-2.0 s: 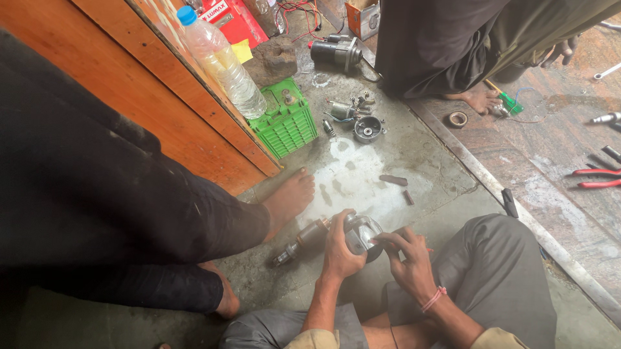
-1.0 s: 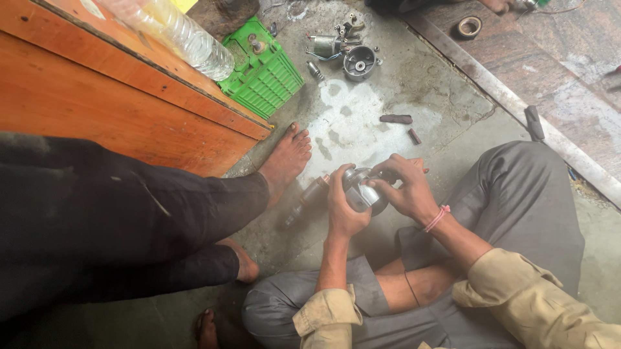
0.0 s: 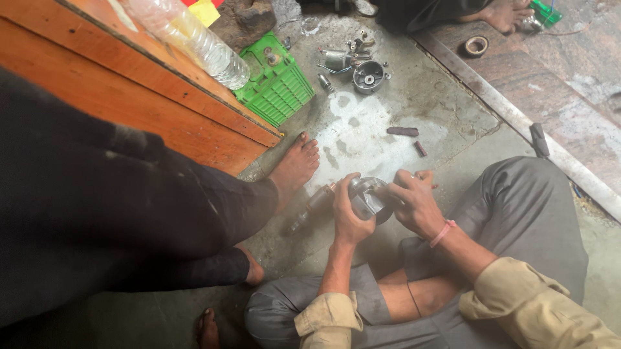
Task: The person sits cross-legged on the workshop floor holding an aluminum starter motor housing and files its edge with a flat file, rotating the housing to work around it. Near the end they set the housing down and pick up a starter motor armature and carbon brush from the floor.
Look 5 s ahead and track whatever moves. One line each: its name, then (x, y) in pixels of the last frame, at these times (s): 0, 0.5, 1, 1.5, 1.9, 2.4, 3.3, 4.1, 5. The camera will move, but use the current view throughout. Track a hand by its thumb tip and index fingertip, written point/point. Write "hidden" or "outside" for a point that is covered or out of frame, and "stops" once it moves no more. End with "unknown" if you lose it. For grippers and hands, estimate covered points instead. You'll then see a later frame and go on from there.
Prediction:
small reddish abrasive strip (file): (382, 192) (381, 193) (384, 199) (375, 191) (382, 201) (382, 196) (382, 199) stops
right hand: (390, 197)/(376, 193) (389, 201)/(375, 198) (396, 204)/(378, 204) (389, 196)/(374, 198) (391, 205)/(379, 204) (395, 199)/(379, 197) (403, 209)/(378, 202) (408, 210)/(386, 207) (397, 205)/(383, 204)

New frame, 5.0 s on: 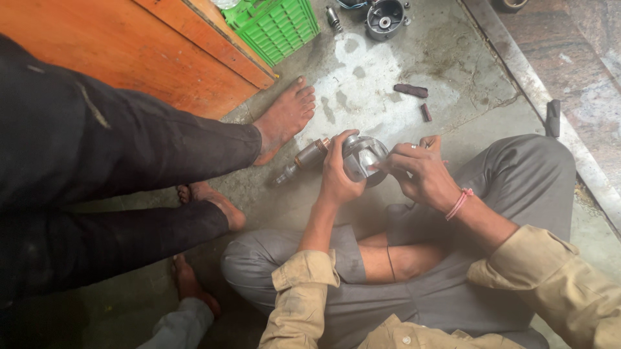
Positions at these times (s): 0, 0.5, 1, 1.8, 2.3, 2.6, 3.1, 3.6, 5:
small reddish abrasive strip (file): (376, 166) (376, 179) (382, 156) (384, 156) (387, 170) (386, 167) (386, 166) (385, 166) (377, 175)
left hand: (366, 167)/(354, 131) (363, 176)/(350, 133) (360, 175)/(361, 142) (367, 173)/(369, 143) (370, 173)/(371, 143) (368, 172)/(370, 142) (368, 171)/(370, 142) (366, 171)/(368, 141) (366, 175)/(365, 143)
right hand: (390, 170)/(376, 167) (394, 180)/(380, 181) (394, 163)/(389, 155) (399, 161)/(385, 159) (400, 172)/(388, 168) (397, 169)/(386, 165) (398, 171)/(386, 169) (403, 174)/(388, 170) (383, 182)/(387, 173)

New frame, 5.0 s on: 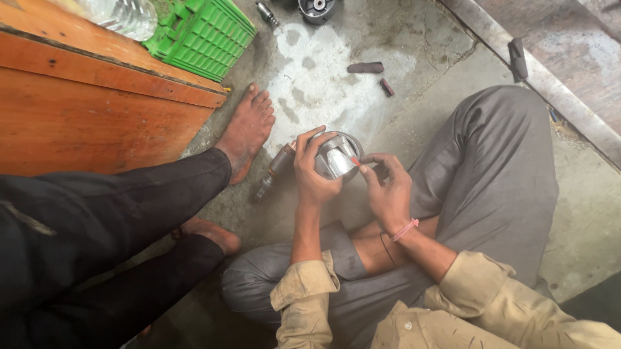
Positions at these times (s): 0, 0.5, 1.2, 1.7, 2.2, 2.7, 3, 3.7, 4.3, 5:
small reddish abrasive strip (file): (356, 162) (354, 160) (350, 154) (340, 158) (345, 163) (336, 155) (347, 152) (353, 143) (352, 155) (354, 141)
left hand: (346, 166)/(334, 135) (343, 162)/(336, 133) (342, 162)/(331, 133) (335, 160)/(327, 133) (339, 159)/(331, 132) (341, 160)/(335, 131) (344, 157)/(336, 129) (350, 158)/(339, 131) (358, 154)/(341, 127) (354, 149)/(343, 125)
right hand: (364, 168)/(366, 158) (362, 171)/(355, 155) (365, 177)/(349, 156) (350, 175)/(339, 159) (357, 173)/(345, 157) (355, 172)/(340, 157) (362, 165)/(350, 150) (366, 160)/(358, 147) (366, 161)/(354, 148) (370, 146)/(353, 142)

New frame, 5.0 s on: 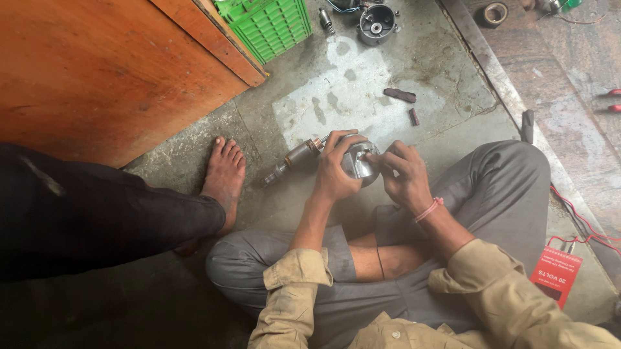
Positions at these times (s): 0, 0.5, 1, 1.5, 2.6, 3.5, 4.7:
aluminum starter motor housing: (360, 163) (359, 162) (359, 161) (347, 158) (348, 158) (355, 156) (361, 159)
small reddish abrasive strip (file): (369, 157) (369, 154) (363, 157) (354, 164) (363, 156) (409, 127) (373, 144)
left hand: (367, 164)/(365, 139) (367, 163)/(365, 140) (366, 163)/(364, 140) (351, 167)/(355, 139) (349, 173)/(351, 137) (356, 172)/(338, 141) (359, 176)/(348, 142)
right hand: (381, 165)/(368, 157) (381, 163)/(367, 157) (384, 168)/(363, 160) (372, 178)/(349, 165) (372, 161)/(369, 151) (414, 134)/(411, 127) (382, 154)/(372, 143)

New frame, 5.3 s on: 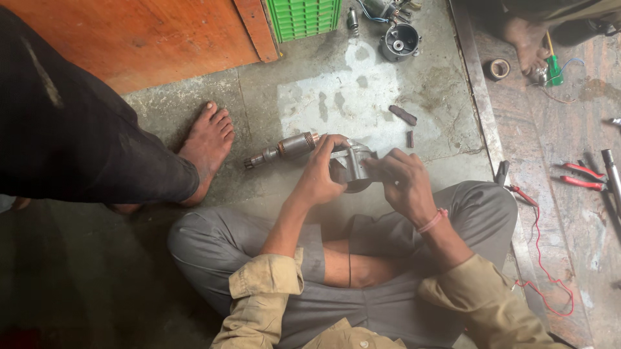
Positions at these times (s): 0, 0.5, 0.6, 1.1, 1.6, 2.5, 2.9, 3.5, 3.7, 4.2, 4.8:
small reddish abrasive strip (file): (369, 162) (367, 166) (364, 155) (364, 150) (366, 154) (366, 161) (366, 154) (365, 166) (363, 156) (362, 160) (360, 174)
right hand: (381, 172)/(366, 160) (378, 172)/(365, 167) (370, 163)/(364, 156) (371, 165)/(363, 154) (365, 159)/(371, 160) (374, 171)/(362, 162) (374, 165)/(364, 161) (376, 175)/(363, 169) (373, 167)/(362, 158) (369, 167)/(361, 167) (370, 181)/(360, 172)

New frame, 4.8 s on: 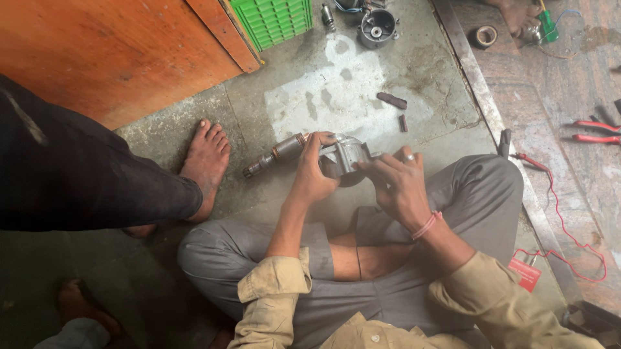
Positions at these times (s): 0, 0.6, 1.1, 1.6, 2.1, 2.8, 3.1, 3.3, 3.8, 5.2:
small reddish abrasive strip (file): (358, 166) (354, 151) (354, 151) (359, 160) (358, 168) (371, 167) (365, 156) (362, 168) (359, 163) (362, 169)
left hand: (340, 174)/(331, 143) (341, 175)/(331, 142) (340, 175)/(331, 142) (343, 173)/(332, 141) (336, 175)/(331, 143) (351, 181)/(335, 142) (358, 181)/(342, 142) stops
right hand: (370, 171)/(357, 164) (368, 161)/(353, 155) (366, 161)/(354, 156) (367, 169)/(355, 160) (375, 182)/(358, 167) (379, 178)/(379, 164) (370, 163)/(369, 152) (371, 171)/(363, 162) (370, 171)/(360, 162) (368, 175)/(363, 166)

